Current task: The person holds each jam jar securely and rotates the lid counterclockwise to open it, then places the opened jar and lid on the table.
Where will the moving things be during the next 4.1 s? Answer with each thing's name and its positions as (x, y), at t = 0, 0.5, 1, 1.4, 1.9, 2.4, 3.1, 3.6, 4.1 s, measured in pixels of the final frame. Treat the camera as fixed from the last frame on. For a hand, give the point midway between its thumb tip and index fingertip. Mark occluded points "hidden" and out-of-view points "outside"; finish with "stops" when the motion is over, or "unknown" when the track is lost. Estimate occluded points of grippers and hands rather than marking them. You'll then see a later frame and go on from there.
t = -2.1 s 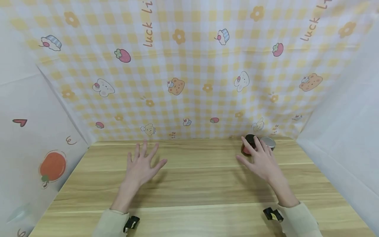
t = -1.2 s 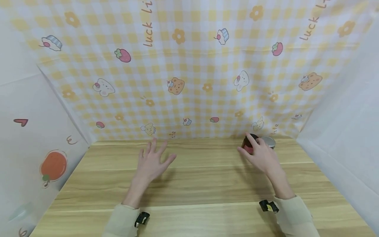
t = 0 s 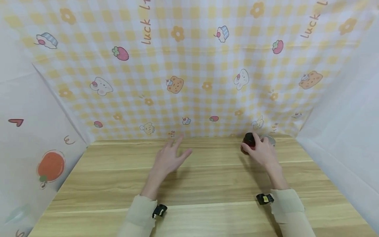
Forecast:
glass jam jar with red label: (248, 145) (248, 145) (249, 145) (249, 145) (248, 147) (246, 150) (244, 152) (240, 153) (236, 151)
black jar lid with white inside: (250, 138) (250, 138) (252, 137) (252, 137) (251, 140) (248, 141) (246, 143) (242, 144) (239, 143)
left hand: (185, 142) (192, 143) (199, 143) (204, 144) (211, 145) (218, 146) (229, 149) (231, 150) (236, 151)
right hand: (248, 138) (248, 136) (249, 134) (249, 136) (248, 141) (246, 143) (243, 145) (239, 146) (235, 144)

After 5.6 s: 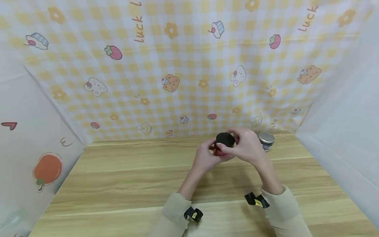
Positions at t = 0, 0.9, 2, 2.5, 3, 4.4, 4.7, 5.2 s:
glass jam jar with red label: (222, 148) (209, 149) (196, 154) (196, 157) (197, 164) (197, 181) (198, 177) (196, 168)
black jar lid with white inside: (225, 140) (211, 139) (198, 145) (197, 148) (198, 153) (197, 165) (197, 162) (197, 155)
left hand: (226, 150) (214, 152) (201, 158) (200, 163) (200, 170) (196, 184) (198, 181) (200, 171)
right hand: (220, 141) (206, 142) (191, 148) (191, 151) (192, 155) (192, 169) (193, 163) (199, 154)

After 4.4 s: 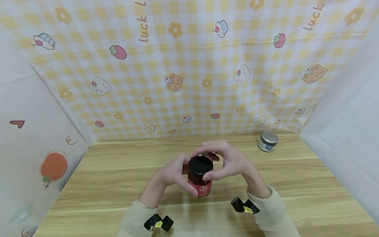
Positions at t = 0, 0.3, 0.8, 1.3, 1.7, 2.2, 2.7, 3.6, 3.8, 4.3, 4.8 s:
glass jam jar with red label: (200, 180) (201, 176) (199, 167) (200, 158) (200, 154) (200, 153) (200, 154) (203, 164) (204, 168) (204, 175) (204, 179)
black jar lid with white inside: (200, 165) (201, 161) (200, 154) (201, 148) (202, 144) (202, 143) (203, 144) (205, 152) (206, 155) (206, 160) (206, 163)
left hand: (199, 183) (201, 180) (203, 170) (204, 161) (203, 158) (202, 156) (203, 158) (208, 168) (208, 171) (207, 179) (206, 182)
right hand: (195, 168) (196, 162) (202, 153) (201, 147) (199, 145) (198, 145) (199, 146) (202, 155) (203, 158) (202, 163) (202, 165)

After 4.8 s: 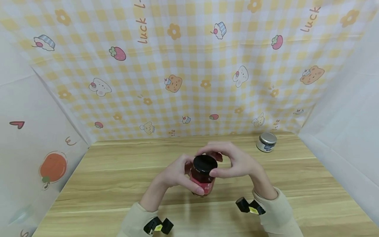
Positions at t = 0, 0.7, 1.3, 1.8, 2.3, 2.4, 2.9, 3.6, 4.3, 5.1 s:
glass jam jar with red label: (203, 179) (201, 163) (200, 159) (202, 163) (202, 169) (202, 169) (201, 168) (194, 158) (183, 148) (172, 142)
black jar lid with white inside: (205, 163) (204, 150) (205, 149) (206, 153) (207, 156) (207, 156) (209, 148) (211, 139) (211, 138) (205, 139)
left hand: (205, 182) (206, 165) (205, 163) (208, 168) (207, 171) (207, 171) (206, 171) (198, 162) (186, 151) (175, 145)
right hand: (200, 165) (202, 150) (201, 151) (204, 156) (204, 159) (203, 158) (205, 149) (210, 142) (207, 140) (202, 141)

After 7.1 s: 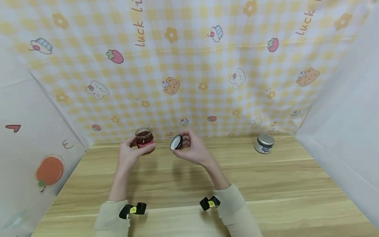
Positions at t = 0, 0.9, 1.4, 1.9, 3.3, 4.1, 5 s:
glass jam jar with red label: (145, 141) (141, 145) (138, 149) (136, 152) (130, 154) (127, 152) (126, 150)
black jar lid with white inside: (176, 143) (169, 150) (164, 156) (162, 161) (151, 159) (147, 155) (146, 153)
left hand: (147, 142) (143, 146) (139, 148) (138, 152) (131, 154) (127, 153) (126, 151)
right hand: (173, 144) (165, 151) (162, 158) (159, 163) (148, 163) (145, 157) (144, 154)

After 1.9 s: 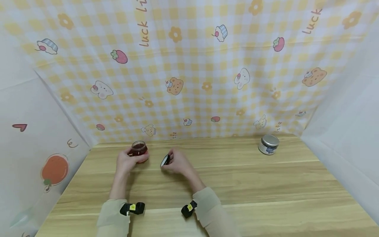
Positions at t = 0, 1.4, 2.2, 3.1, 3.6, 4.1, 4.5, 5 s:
glass jam jar with red label: (140, 152) (133, 154) (130, 152) stops
black jar lid with white inside: (165, 161) (154, 159) (151, 155) (149, 153) stops
left hand: (141, 152) (134, 153) (130, 153) (129, 151) (130, 151) (129, 151) (127, 148) (123, 142)
right hand: (162, 163) (152, 163) (149, 157) (148, 154) (148, 153) (149, 154) (149, 154) (147, 157)

